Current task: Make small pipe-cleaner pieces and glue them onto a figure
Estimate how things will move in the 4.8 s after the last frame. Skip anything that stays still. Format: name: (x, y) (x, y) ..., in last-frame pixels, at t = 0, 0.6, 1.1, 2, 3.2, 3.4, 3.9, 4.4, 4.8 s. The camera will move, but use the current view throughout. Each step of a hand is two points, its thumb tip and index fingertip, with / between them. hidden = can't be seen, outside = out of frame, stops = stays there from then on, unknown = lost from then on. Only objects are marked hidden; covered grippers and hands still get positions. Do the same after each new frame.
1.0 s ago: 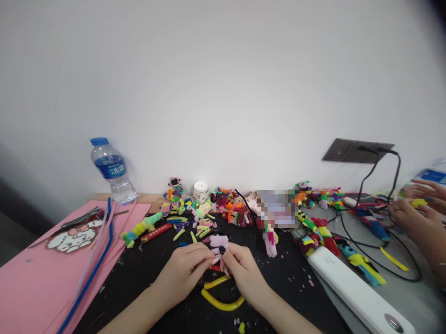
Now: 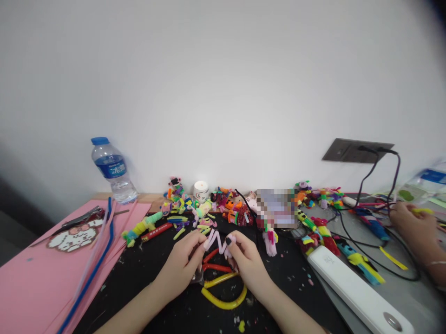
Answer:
light pink zigzag pipe cleaner: (217, 242) (217, 247) (202, 220) (187, 212) (195, 218) (195, 219) (197, 225) stops
scissors with red and yellow handles: (210, 277) (210, 277) (206, 277) (222, 252) (226, 255) (226, 254) stops
left hand: (206, 242)/(206, 257) (213, 248)/(210, 259) (194, 224)/(192, 226) (182, 214)/(180, 216) (188, 224)/(191, 224) (189, 225)/(191, 225) (197, 229)/(198, 230) stops
right hand: (227, 240)/(227, 252) (222, 246)/(223, 256) (228, 290)/(209, 268) (222, 259)/(224, 269) (232, 248)/(228, 282) (232, 246)/(230, 280) (231, 241)/(228, 275) stops

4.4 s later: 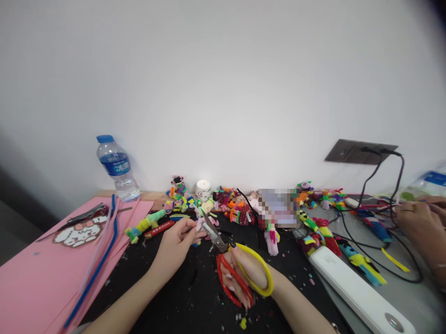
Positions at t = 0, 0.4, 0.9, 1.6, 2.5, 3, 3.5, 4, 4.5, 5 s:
light pink zigzag pipe cleaner: (200, 225) (200, 224) (199, 223) (196, 219) (198, 223) (185, 218) (198, 222) (196, 227) (195, 219) (196, 218)
scissors with red and yellow handles: (229, 250) (229, 249) (226, 250) (229, 248) (229, 249) (234, 241) (228, 249) stops
left hand: (202, 227)/(198, 231) (199, 227)/(200, 229) (198, 226)/(199, 228) (194, 221)/(189, 220) (196, 226)/(192, 224) (183, 220)/(187, 219) (200, 228)/(203, 225) (198, 229)/(198, 243) (197, 224)/(198, 234) (195, 223)/(193, 235)
right hand: (232, 241)/(229, 276) (234, 239)/(229, 274) (228, 238)/(227, 274) (235, 239)/(230, 278) (229, 235)/(232, 271) (240, 225)/(235, 263) (229, 235)/(231, 273) unknown

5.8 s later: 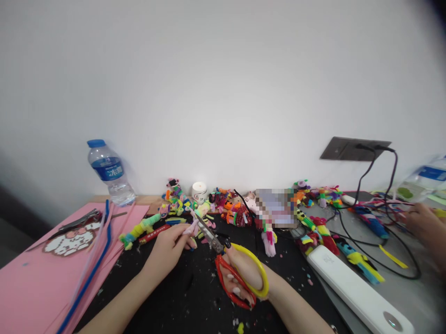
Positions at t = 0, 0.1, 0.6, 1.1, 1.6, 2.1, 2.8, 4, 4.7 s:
light pink zigzag pipe cleaner: (193, 226) (193, 226) (190, 228) (175, 224) (192, 225) (190, 225) (189, 226) (177, 218) hidden
scissors with red and yellow handles: (223, 251) (223, 251) (221, 252) (221, 251) (221, 255) (221, 254) (219, 257) (235, 237) (230, 242)
left hand: (193, 231)/(198, 235) (193, 231)/(197, 233) (193, 229)/(192, 240) (180, 224)/(179, 229) (193, 231)/(195, 231) (187, 232)/(188, 244) (187, 230)/(185, 245) (178, 220)/(181, 228) (181, 227)/(180, 222)
right hand: (225, 238)/(227, 276) (223, 239)/(227, 276) (223, 243)/(225, 278) (224, 242)/(225, 275) (222, 244)/(224, 280) (231, 236)/(225, 283) (221, 241)/(223, 284) (231, 234)/(232, 253) (225, 246)/(237, 253)

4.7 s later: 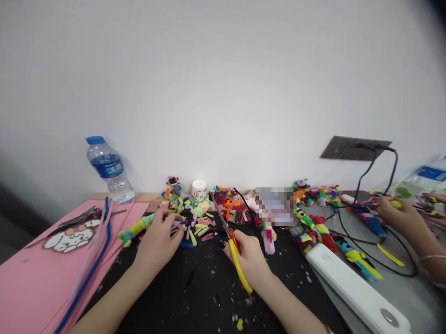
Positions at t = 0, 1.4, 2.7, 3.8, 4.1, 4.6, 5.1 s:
scissors with red and yellow handles: (230, 240) (214, 268) (204, 276) stops
long black pipe cleaner: (248, 207) (248, 207) (252, 208) (235, 234) (236, 246) (244, 240) (246, 240)
left hand: (182, 225)/(181, 220) (156, 212)/(165, 205) (187, 229)/(196, 227) (199, 228)/(206, 239) (198, 226)/(205, 230) (171, 226)/(179, 220) (178, 222)/(179, 224)
right hand: (225, 244)/(237, 251) (218, 274)/(214, 263) (262, 226)/(250, 211) (225, 241)/(225, 232) (225, 241)/(221, 240) (237, 228)/(234, 227) (237, 228)/(234, 228)

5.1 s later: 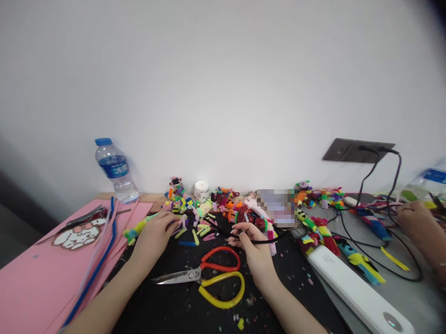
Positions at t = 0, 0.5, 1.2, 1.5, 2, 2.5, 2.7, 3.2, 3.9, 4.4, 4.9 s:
long black pipe cleaner: (247, 240) (248, 241) (241, 249) (236, 253) (234, 253) (231, 258) (231, 259) (231, 260) (231, 259) (234, 260) (240, 242)
short light pink pipe-cleaner piece: hidden (177, 215) (199, 228) (198, 227) (196, 225) (196, 225) (196, 226) (196, 227) (196, 226) (194, 227) (201, 235)
left hand: (180, 221)/(182, 223) (179, 217)/(179, 216) (203, 231)/(202, 228) (200, 230)/(200, 226) (199, 229)/(198, 227) (203, 233)/(203, 232) (203, 233)/(202, 234) (204, 230)/(199, 240) (203, 235)/(203, 236) (207, 233)/(200, 243) (213, 244)/(203, 254)
right hand: (238, 228)/(235, 228) (240, 228)/(236, 224) (224, 246)/(225, 247) (219, 249)/(216, 246) (220, 252)/(217, 249) (220, 257)/(213, 254) (219, 258)/(212, 256) (219, 259)/(212, 257) (219, 260)/(212, 258) (217, 258)/(214, 250) (226, 240)/(227, 253)

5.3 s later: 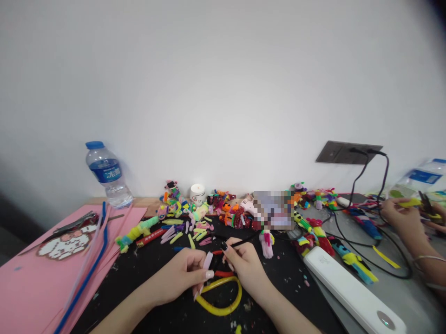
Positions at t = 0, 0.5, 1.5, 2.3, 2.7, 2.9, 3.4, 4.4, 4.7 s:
long black pipe cleaner: (238, 244) (227, 236) (238, 241) (238, 246) (240, 246) (238, 251) (242, 255) (236, 260) (237, 258)
short light pink pipe-cleaner piece: (208, 261) (209, 276) hidden hidden (197, 251) (197, 251) hidden hidden hidden
left hand: (217, 273)/(205, 283) (216, 293)/(207, 297) (211, 270)/(203, 275) (213, 269)/(208, 285) (216, 278)/(202, 297) (217, 285)/(201, 299) (208, 251)/(196, 270) (205, 243)/(204, 243) (210, 252)/(204, 248)
right hand: (222, 244)/(225, 262) (211, 274)/(211, 287) (218, 253)/(223, 274) (215, 257)/(222, 280) (219, 255)/(227, 275) (214, 260)/(220, 282) (224, 249)/(230, 262) (219, 254)/(222, 268) (217, 251)/(212, 245)

